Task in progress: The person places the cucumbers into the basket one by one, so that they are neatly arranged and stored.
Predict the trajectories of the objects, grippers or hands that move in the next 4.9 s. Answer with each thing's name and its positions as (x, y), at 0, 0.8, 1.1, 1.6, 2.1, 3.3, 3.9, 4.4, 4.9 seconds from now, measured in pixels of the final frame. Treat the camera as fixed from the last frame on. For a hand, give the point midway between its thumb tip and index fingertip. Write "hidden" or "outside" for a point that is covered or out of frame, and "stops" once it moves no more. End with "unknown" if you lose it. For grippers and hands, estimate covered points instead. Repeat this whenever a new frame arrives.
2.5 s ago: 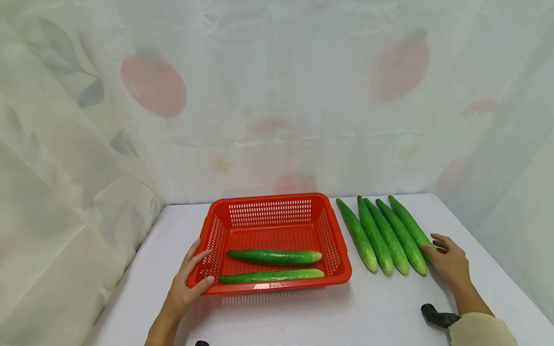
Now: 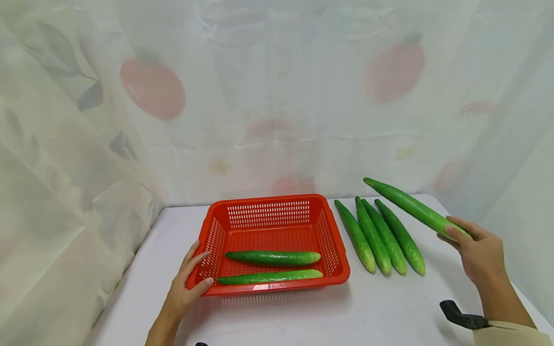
green cucumber: (416, 209) (385, 207) (371, 208) (340, 216) (316, 227) (275, 250) (271, 259) stops
right hand: (441, 223) (416, 219) (403, 218) (372, 220) (346, 227) (296, 243) (287, 250) (291, 252) (293, 243)

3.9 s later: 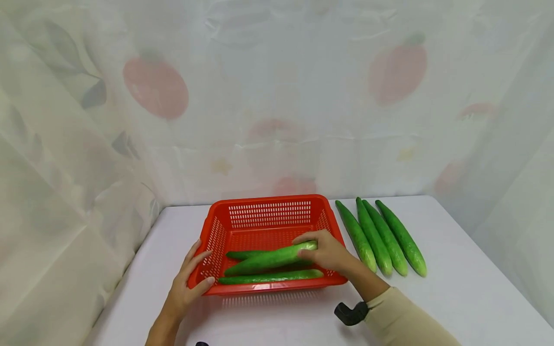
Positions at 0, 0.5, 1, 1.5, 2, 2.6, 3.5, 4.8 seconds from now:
right hand: (289, 251) (292, 252) (295, 243) (301, 234) (323, 223) (359, 216) (408, 212) (421, 228)

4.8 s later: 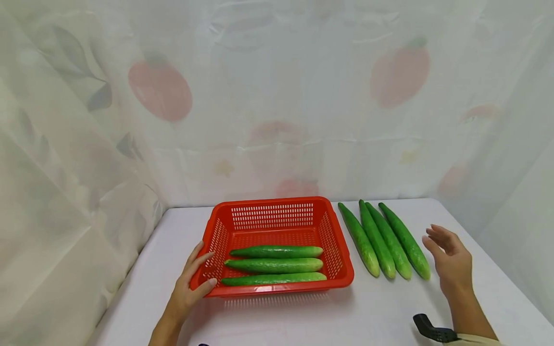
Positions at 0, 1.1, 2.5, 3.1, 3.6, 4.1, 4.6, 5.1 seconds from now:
green cucumber: (406, 239) (406, 239) (407, 237) (418, 233) (417, 221) (407, 210) (388, 204) (365, 199)
right hand: (425, 231) (415, 246) (418, 250) (435, 247) (436, 236) (431, 226) (415, 217) (393, 209)

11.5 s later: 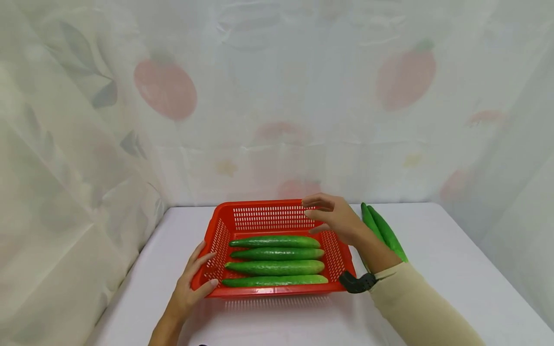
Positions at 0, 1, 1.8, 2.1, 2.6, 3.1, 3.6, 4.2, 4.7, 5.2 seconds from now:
green cucumber: (390, 237) (390, 237) (390, 237) (390, 237) (390, 237) (390, 237) (390, 237) (393, 242) (396, 242) (401, 242)
right hand: (298, 209) (352, 210) (396, 218) (406, 225) (410, 235) (406, 243) (404, 251) (399, 256) (405, 260) (415, 256)

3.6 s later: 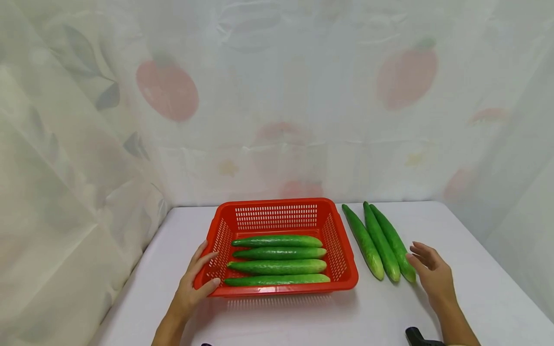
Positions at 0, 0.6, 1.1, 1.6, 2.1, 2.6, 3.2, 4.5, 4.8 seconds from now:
green cucumber: (395, 241) (394, 241) (397, 241) (403, 241) (413, 237) (413, 225) (393, 209) (331, 188) (313, 190)
right hand: (407, 250) (402, 255) (407, 259) (417, 255) (434, 253) (435, 245) (422, 227) (362, 192) (341, 190)

